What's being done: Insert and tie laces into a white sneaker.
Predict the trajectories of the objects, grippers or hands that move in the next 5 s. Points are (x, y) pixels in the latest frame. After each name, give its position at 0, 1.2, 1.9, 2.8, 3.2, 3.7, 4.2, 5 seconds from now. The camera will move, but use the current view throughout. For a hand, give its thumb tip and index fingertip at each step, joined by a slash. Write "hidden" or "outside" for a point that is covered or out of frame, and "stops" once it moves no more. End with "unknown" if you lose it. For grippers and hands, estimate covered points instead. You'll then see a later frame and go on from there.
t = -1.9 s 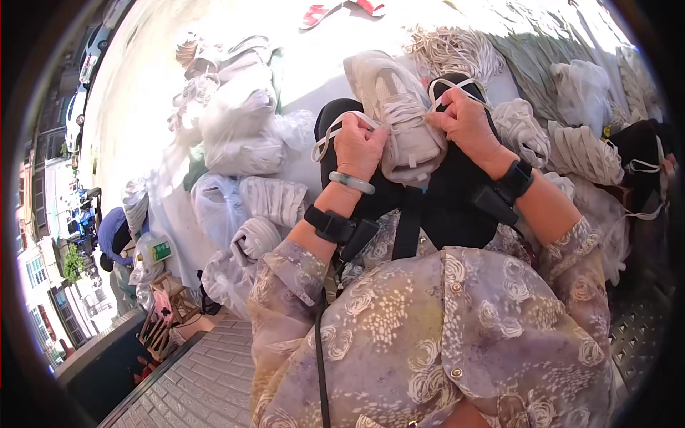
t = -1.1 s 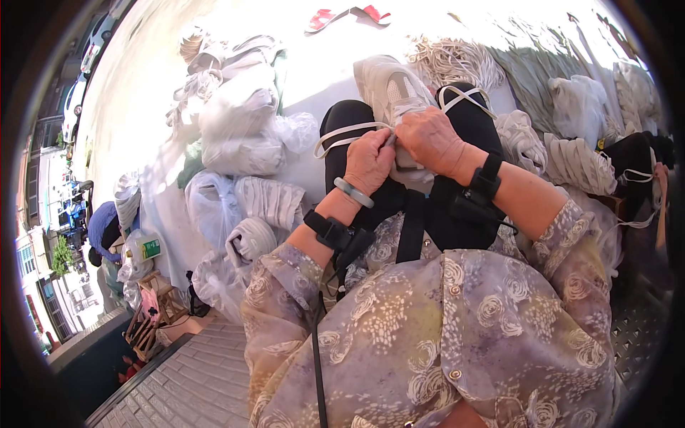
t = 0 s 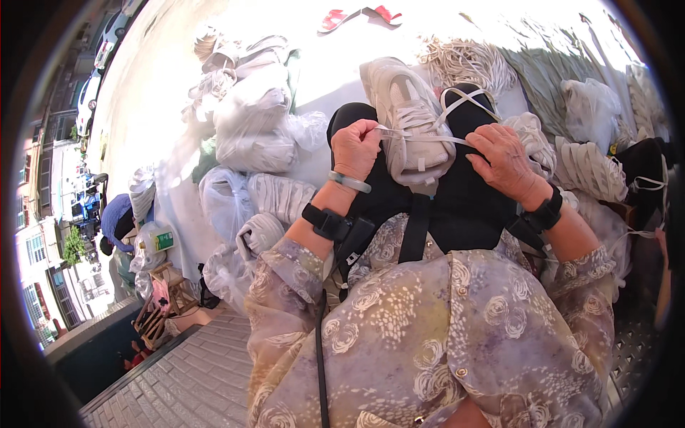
white sneaker upper with laces: (409, 120) (411, 105) (401, 96) (405, 122) (402, 121) (405, 119) (404, 121) (409, 123)
white shoelace: (415, 126) (432, 126) (432, 115) (403, 130) (408, 123) (412, 126) stops
left hand: (378, 132)/(377, 129) (416, 125)/(413, 122) (426, 134)/(422, 129) (266, 231)/(263, 227) (385, 176)/(364, 139) (398, 157)/(384, 137) (365, 192)/(360, 195) (270, 210)/(269, 212)
right hand: (475, 157)/(473, 139) (478, 160)/(481, 147) (442, 140)/(441, 133) (440, 144)/(446, 139) (441, 130)/(443, 130) (441, 140)/(444, 137) (437, 142)/(442, 139) (579, 151)/(579, 151)

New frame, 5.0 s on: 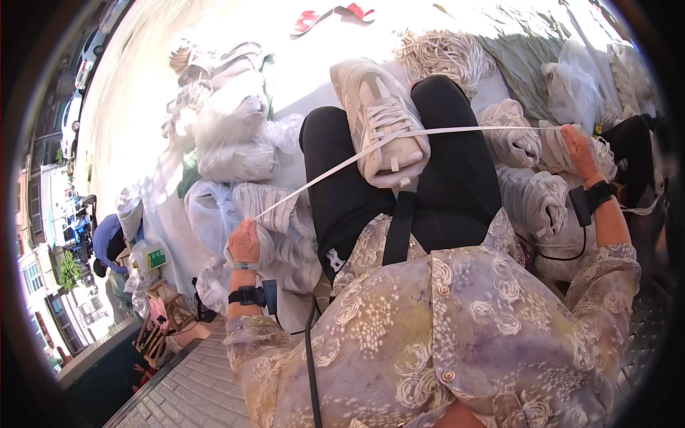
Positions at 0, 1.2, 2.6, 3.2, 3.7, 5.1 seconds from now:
white shoelace: (390, 124) (387, 120) (388, 120) (385, 121) (382, 103) (384, 111)
left hand: (253, 222)/(252, 224) (343, 139)/(349, 147) (364, 141)/(362, 144) (376, 147)/(363, 137) (374, 135)/(361, 117) (374, 144)/(369, 128)
right hand: (563, 133)/(562, 132) (418, 116)/(419, 123) (426, 121)/(433, 117) (416, 147)/(426, 136) (415, 116)/(424, 105) (448, 142)/(456, 139)

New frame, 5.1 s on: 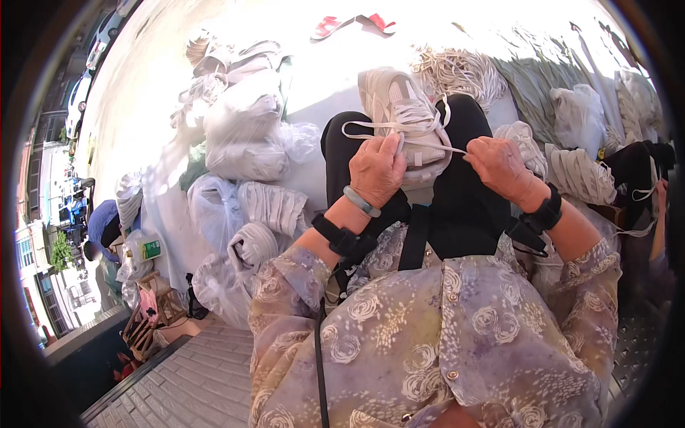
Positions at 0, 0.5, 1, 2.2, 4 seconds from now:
white sneaker upper with laces: (405, 122) (408, 124) (411, 125) (406, 96) (410, 127)
white shoelace: (413, 122) (416, 123) (420, 124) (440, 125) (417, 128)
left hand: (400, 153)/(398, 136) (393, 142)/(386, 140) (400, 124)/(400, 135) (435, 140)/(431, 135) (388, 159)/(378, 161)
right hand: (470, 158)/(478, 156) (521, 181)/(523, 175) (466, 179)/(468, 165) (445, 135)/(446, 135) (443, 112)/(451, 126)

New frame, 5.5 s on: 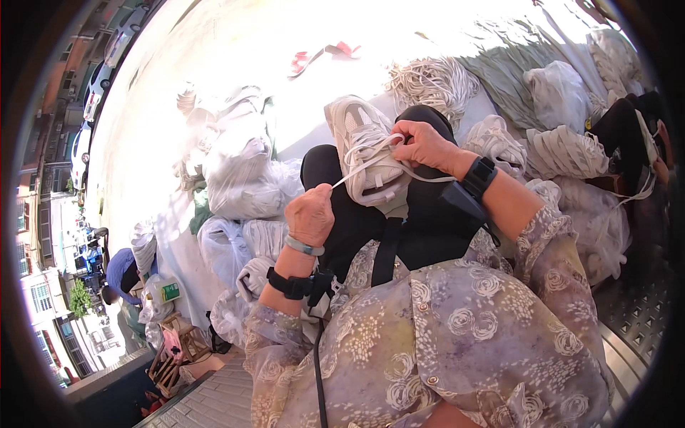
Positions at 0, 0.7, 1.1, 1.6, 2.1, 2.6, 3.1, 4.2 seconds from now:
white sneaker upper with laces: (366, 148) (366, 149) (364, 151) (366, 150) (364, 139) (364, 134) stops
left hand: (325, 193)/(326, 196) (305, 201)/(304, 197) (276, 217)/(275, 217) (357, 210)/(363, 216) (395, 181)/(397, 169) (392, 174)/(388, 161) (389, 174)/(383, 161) (393, 164)/(396, 159)
right hand: (394, 154)/(393, 145) (433, 171)/(436, 163) (489, 118)/(491, 116) (421, 165)/(427, 177) (403, 147)/(405, 152) (400, 142)/(401, 143) (396, 144)/(397, 144) (400, 159)/(404, 158)

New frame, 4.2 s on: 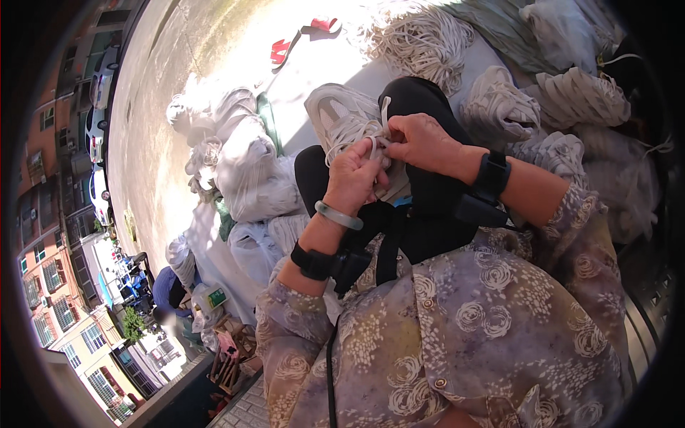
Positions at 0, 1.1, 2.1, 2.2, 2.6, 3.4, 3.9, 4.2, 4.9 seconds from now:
white sneaker upper with laces: (345, 124) (352, 142) (352, 145) (354, 143) (338, 141) (336, 127) (332, 129) (333, 124) (349, 140)
white shoelace: (351, 133) (363, 148) (362, 143) (361, 140) (351, 144) (353, 130) (350, 131) (355, 131) (359, 137)
left hand: (382, 156)/(387, 146) (336, 234)/(336, 240) (292, 224)/(290, 227) (306, 211)/(307, 217) (347, 175)/(351, 173) (348, 148)/(346, 143) (348, 154)/(345, 148) (347, 149)/(341, 145) (336, 144)/(338, 147)
right hand: (391, 147)/(396, 142) (393, 145)/(391, 119) (389, 126)/(395, 131) (393, 115)/(399, 120) (377, 166)/(382, 168) (374, 163)/(372, 168) (371, 164)/(367, 168) (366, 162)/(365, 167) (388, 168)/(391, 167)

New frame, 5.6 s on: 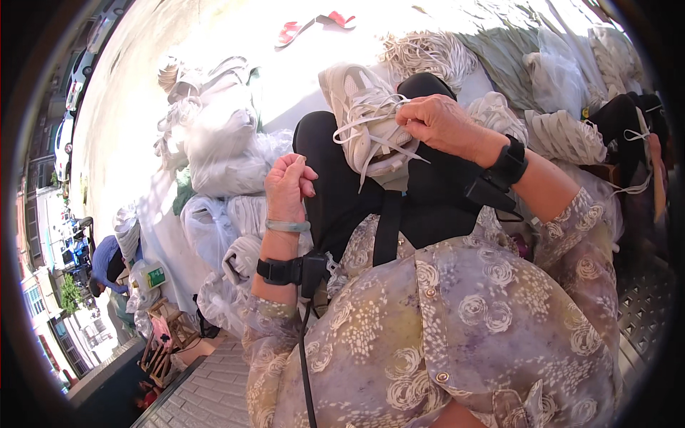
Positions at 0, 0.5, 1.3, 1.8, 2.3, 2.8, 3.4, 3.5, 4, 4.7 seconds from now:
white sneaker upper with laces: (366, 118) (362, 118) (367, 115) (363, 116) (380, 104) (427, 78) (446, 86) (451, 86) (436, 100) (366, 132)
white shoelace: (372, 116) (368, 116) (379, 114) (370, 109) (391, 86) (446, 62) (493, 95) (502, 95) (484, 86) (364, 115)
white sneaker upper without laces: hidden hidden hidden hidden (330, 109) (361, 115) (361, 119) (361, 111) (305, 65) (318, 61)
left hand: (299, 157)/(302, 159) (230, 225)/(230, 225) (263, 242)/(264, 242) (282, 168)/(284, 169) (337, 152)/(338, 138) (351, 152)/(341, 134) (335, 146)/(329, 135) (328, 138)/(323, 126) (265, 84)/(272, 82) (275, 89)/(286, 85)
right hand: (408, 126)/(408, 124) (407, 126)/(408, 121) (425, 129)/(427, 118) (407, 105)/(418, 107) (433, 86)/(440, 96) (476, 79)/(473, 95) (488, 90)/(470, 92) (491, 92)/(475, 96) (479, 89)/(464, 85) (390, 105)/(399, 109)

